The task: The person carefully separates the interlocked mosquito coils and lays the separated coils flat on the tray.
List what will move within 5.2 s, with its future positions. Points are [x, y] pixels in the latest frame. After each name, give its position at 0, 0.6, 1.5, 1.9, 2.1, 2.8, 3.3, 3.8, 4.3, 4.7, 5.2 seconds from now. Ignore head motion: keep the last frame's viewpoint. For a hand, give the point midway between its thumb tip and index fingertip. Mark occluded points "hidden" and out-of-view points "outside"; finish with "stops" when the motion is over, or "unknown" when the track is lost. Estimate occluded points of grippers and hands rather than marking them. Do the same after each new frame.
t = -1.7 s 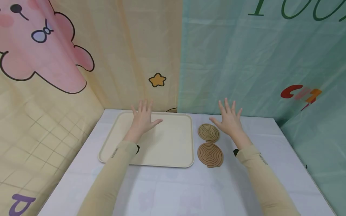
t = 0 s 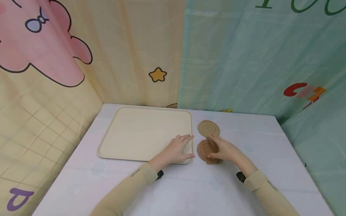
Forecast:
reddish-brown mosquito coil: [209, 151] [209, 151] [212, 150] [205, 144] [197, 141] [190, 141] [190, 141] [192, 138] [189, 136] [185, 136] [184, 140]
reddish-brown mosquito coil: [209, 151] [209, 151] [212, 150] [205, 144] [197, 141] [191, 141] [190, 141] [192, 138] [189, 136] [185, 136] [184, 140]
left hand: [193, 146] [200, 146] [203, 143] [199, 137] [193, 133] [185, 136] [183, 134] [184, 133] [184, 134] [182, 134] [181, 137]
right hand: [208, 145] [215, 149] [219, 147] [215, 145] [208, 142] [201, 139] [200, 139] [202, 136] [199, 136] [195, 136] [194, 135]

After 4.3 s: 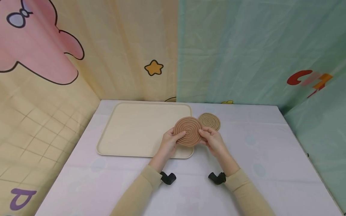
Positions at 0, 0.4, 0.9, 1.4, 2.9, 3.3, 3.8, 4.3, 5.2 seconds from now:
reddish-brown mosquito coil: [188, 131] [184, 131] [183, 136] [178, 133] [176, 140] [175, 140] [177, 145] [175, 141] [177, 145]
reddish-brown mosquito coil: [188, 131] [184, 131] [183, 136] [178, 133] [177, 140] [177, 141] [178, 146] [177, 141] [178, 146]
left hand: [183, 130] [180, 129] [180, 133] [174, 129] [175, 133] [175, 135] [178, 140] [175, 136] [178, 141]
right hand: [198, 131] [194, 131] [194, 131] [188, 134] [185, 134] [184, 138] [181, 139] [183, 137] [184, 142]

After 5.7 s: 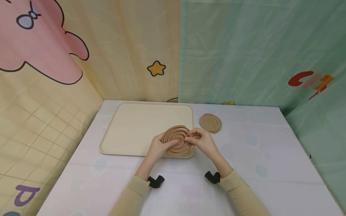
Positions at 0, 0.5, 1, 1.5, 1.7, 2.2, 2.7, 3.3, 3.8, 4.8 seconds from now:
reddish-brown mosquito coil: [176, 140] [180, 146] [181, 147] [179, 146] [178, 142] [176, 139] [174, 135] [172, 135] [172, 136] [170, 143]
reddish-brown mosquito coil: [178, 140] [181, 148] [183, 148] [180, 148] [180, 144] [177, 141] [176, 136] [176, 137] [174, 137] [171, 145]
left hand: [175, 137] [181, 143] [176, 138] [176, 143] [176, 141] [173, 138] [171, 136] [169, 135] [167, 135] [165, 137]
right hand: [185, 139] [183, 141] [182, 141] [182, 141] [183, 140] [181, 135] [180, 131] [180, 132] [186, 127] [179, 139]

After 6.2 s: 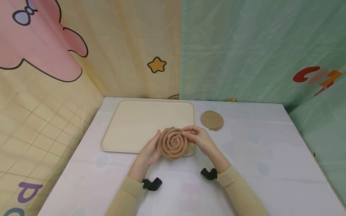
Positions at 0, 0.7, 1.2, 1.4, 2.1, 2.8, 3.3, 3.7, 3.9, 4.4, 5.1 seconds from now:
left hand: [163, 131] [165, 134] [167, 132] [166, 133] [166, 138] [166, 139] [167, 138] [169, 141] [165, 135] [170, 143] [168, 144]
right hand: [182, 132] [181, 136] [182, 134] [182, 134] [181, 136] stops

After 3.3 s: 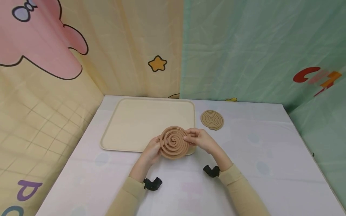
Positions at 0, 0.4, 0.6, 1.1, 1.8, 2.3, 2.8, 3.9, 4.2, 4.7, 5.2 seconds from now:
reddish-brown mosquito coil: [174, 142] [174, 144] [171, 137] [174, 145] [174, 145] [173, 140] [172, 140] [169, 133] [165, 131] [154, 130] [153, 131]
reddish-brown mosquito coil: [175, 143] [175, 145] [172, 138] [175, 146] [174, 147] [173, 143] [174, 141] [195, 141] [194, 144] [191, 137] [186, 128]
left hand: [168, 137] [169, 140] [165, 134] [170, 142] [169, 143] [167, 138] [167, 138] [165, 131] [161, 129] [148, 127] [146, 128]
right hand: [182, 137] [181, 138] [181, 138] [182, 138] [182, 137] [181, 141] [183, 139] [192, 135] [190, 135] [192, 131] [194, 126]

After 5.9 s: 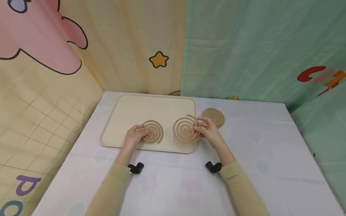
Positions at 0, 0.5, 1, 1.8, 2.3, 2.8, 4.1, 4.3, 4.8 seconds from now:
reddish-brown mosquito coil: [187, 130] [185, 132] [183, 132] [178, 136] stops
tan interlocked mosquito coil pair: [213, 118] [213, 118] [213, 118] [213, 118] [213, 118] [212, 118] [211, 119] [208, 118] [196, 118]
left hand: [145, 130] [144, 133] [164, 132] [166, 133] [169, 132] [194, 122] [202, 117] [199, 115] [190, 111]
right hand: [195, 123] [191, 125] [189, 125] [188, 132] [192, 126] [214, 113] [222, 116] [219, 117] [208, 122]

